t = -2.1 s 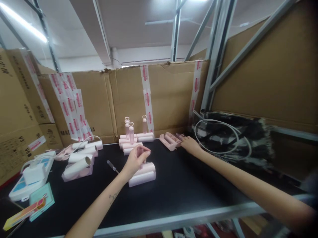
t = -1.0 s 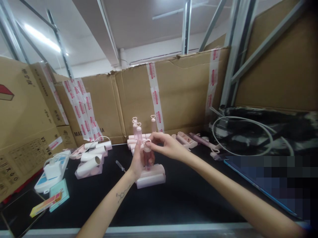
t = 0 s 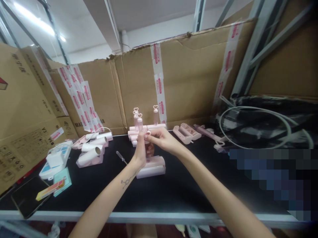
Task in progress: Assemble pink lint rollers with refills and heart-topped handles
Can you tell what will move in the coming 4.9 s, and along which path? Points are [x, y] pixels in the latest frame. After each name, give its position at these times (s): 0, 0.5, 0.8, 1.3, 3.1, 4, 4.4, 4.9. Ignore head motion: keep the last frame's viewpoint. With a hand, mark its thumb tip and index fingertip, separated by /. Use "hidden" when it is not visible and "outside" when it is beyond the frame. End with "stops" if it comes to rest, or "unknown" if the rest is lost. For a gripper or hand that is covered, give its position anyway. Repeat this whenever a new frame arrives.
pink lint roller with clear cover: [151, 167] [152, 167] [152, 168] [151, 169] [157, 133] [161, 131] stops
pink heart-topped cap: [148, 134] [148, 134] [149, 134] hidden [158, 110] stops
translucent purple roller cover: [91, 161] [91, 161] [91, 161] [91, 161] [91, 161] [96, 163] [136, 158] [138, 151]
white lint refill roll: [90, 156] [90, 156] [90, 156] [90, 156] [90, 156] [93, 158] [139, 151] [166, 152]
left hand: [142, 127]/[148, 143] [140, 128]/[147, 147] [146, 130]/[148, 145] [145, 132]/[147, 146] unknown
right hand: [143, 137]/[147, 145] [145, 134]/[140, 140] [145, 133]/[138, 139] [145, 135]/[138, 139] [159, 127]/[166, 122] [139, 147]/[139, 144] [141, 147]/[138, 141] [164, 146]/[166, 145]

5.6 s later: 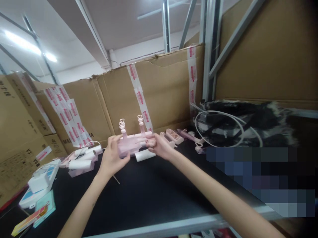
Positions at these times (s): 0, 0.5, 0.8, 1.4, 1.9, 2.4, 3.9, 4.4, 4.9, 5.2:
translucent purple roller cover: [128, 147] [137, 178] stops
white lint refill roll: [145, 155] [144, 155] [147, 151] [138, 158] [138, 155] [136, 143] [148, 141] [147, 147] [167, 132] [192, 123]
pink roller spindle: [144, 142] [158, 142] [152, 135] [135, 146] [136, 147] [150, 146] hidden hidden hidden hidden
left hand: [127, 152]/[126, 138] [149, 163]/[144, 149] [152, 157]/[149, 148] [143, 156]/[137, 141] [143, 158]/[138, 138] [135, 141]/[128, 130] [148, 153]/[136, 131] unknown
right hand: [149, 137]/[148, 137] [156, 134]/[155, 138] [150, 136]/[150, 133] [138, 150]/[132, 145] [140, 152]/[134, 145] [151, 136]/[146, 137] [153, 133]/[150, 132] [156, 136]/[147, 141] [181, 124]/[167, 125] [216, 119]/[191, 115]

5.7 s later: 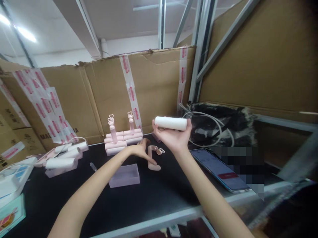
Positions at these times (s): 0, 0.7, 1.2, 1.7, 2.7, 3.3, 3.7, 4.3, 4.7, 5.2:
white lint refill roll: [171, 124] [145, 142] [127, 158] [114, 142] [105, 154] [103, 158] [101, 160] [106, 158] [102, 149] [101, 159]
pink roller housing: [153, 157] [130, 155] [124, 170] [109, 139] [104, 141] [106, 163] [106, 151] [115, 152] [105, 164] [114, 163]
left hand: [152, 162]/[151, 144] [131, 171]/[120, 134] [127, 188]/[116, 150] [102, 133]/[119, 138] [108, 140]/[109, 137] [108, 142]/[116, 152] [103, 167]/[111, 149] [110, 167]/[111, 156] [111, 152]/[110, 147] [106, 141]/[112, 149]
right hand: [189, 118]/[169, 116] [155, 138]/[141, 129] [133, 161]/[125, 146] [113, 141]/[113, 138] [108, 137]/[111, 141] [108, 147]/[106, 145] [102, 165]/[102, 147] [105, 153]/[111, 151] [108, 147]/[108, 147] [111, 143]/[111, 147]

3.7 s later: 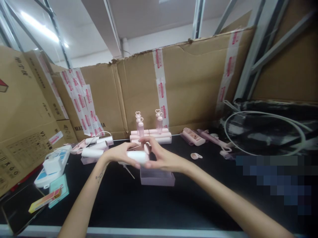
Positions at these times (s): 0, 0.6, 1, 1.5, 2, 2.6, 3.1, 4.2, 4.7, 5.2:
white lint refill roll: [138, 157] [140, 155] [137, 146] [135, 155] [141, 155] [142, 149] [142, 153] [134, 167] [135, 163] [133, 215]
pink roller housing: [140, 148] [147, 151] [137, 161] [146, 161] [150, 155] [153, 148] [152, 152] [144, 166] [144, 164] [147, 218]
left hand: [139, 164]/[144, 147] [145, 166]/[144, 154] [147, 150]/[143, 144] [142, 137]/[146, 146] [141, 163]/[142, 155] [144, 153]/[146, 141] [141, 151]/[145, 141] [134, 163]/[144, 152] [137, 164]/[141, 157] [126, 232]/[128, 225]
right hand: [142, 162]/[139, 143] [141, 150]/[145, 149] [145, 144]/[143, 145] [147, 140]/[146, 145] [148, 158]/[144, 151] [151, 151]/[146, 144] [152, 154]/[145, 148] [143, 175]/[147, 172] [145, 173]/[146, 164] [149, 218]/[139, 220]

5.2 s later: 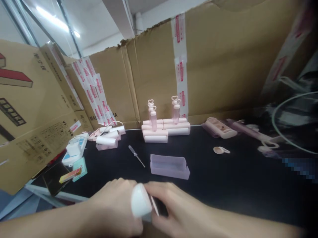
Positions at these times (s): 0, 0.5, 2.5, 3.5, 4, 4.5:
white lint refill roll: [141, 201] [151, 166] [171, 163] [171, 163] [170, 165] [165, 164]
pink roller housing: [154, 206] [159, 165] [171, 156] [170, 155] [169, 157] [167, 157]
translucent pink handle tube: hidden hidden [204, 130] [169, 142] [169, 144] [161, 143]
pink heart-topped cap: [221, 151] [221, 151] [221, 151] [221, 151] [221, 151] [210, 137]
left hand: [133, 214]/[135, 208] [161, 187]/[161, 167] [160, 168]/[160, 142] [161, 169]/[159, 142] [159, 169]/[157, 145] [175, 134]/[170, 128]
right hand: [157, 207]/[145, 206] [167, 205]/[150, 144] [210, 127]/[208, 124] [168, 138]/[166, 131] [178, 134]/[173, 120] [203, 138]/[211, 135]

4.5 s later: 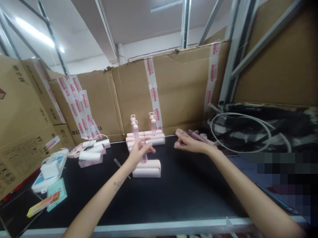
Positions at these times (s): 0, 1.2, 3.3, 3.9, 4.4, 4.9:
pink heart-topped cap: [177, 145] [138, 137] [140, 140] hidden hidden [138, 141]
left hand: [152, 144]/[149, 140] [131, 136]/[146, 150] unknown
right hand: [173, 146]/[178, 144] [139, 139]/[139, 140] [133, 141]/[126, 139] [135, 144]/[130, 150] [135, 145]/[127, 150] [131, 133]/[126, 137]

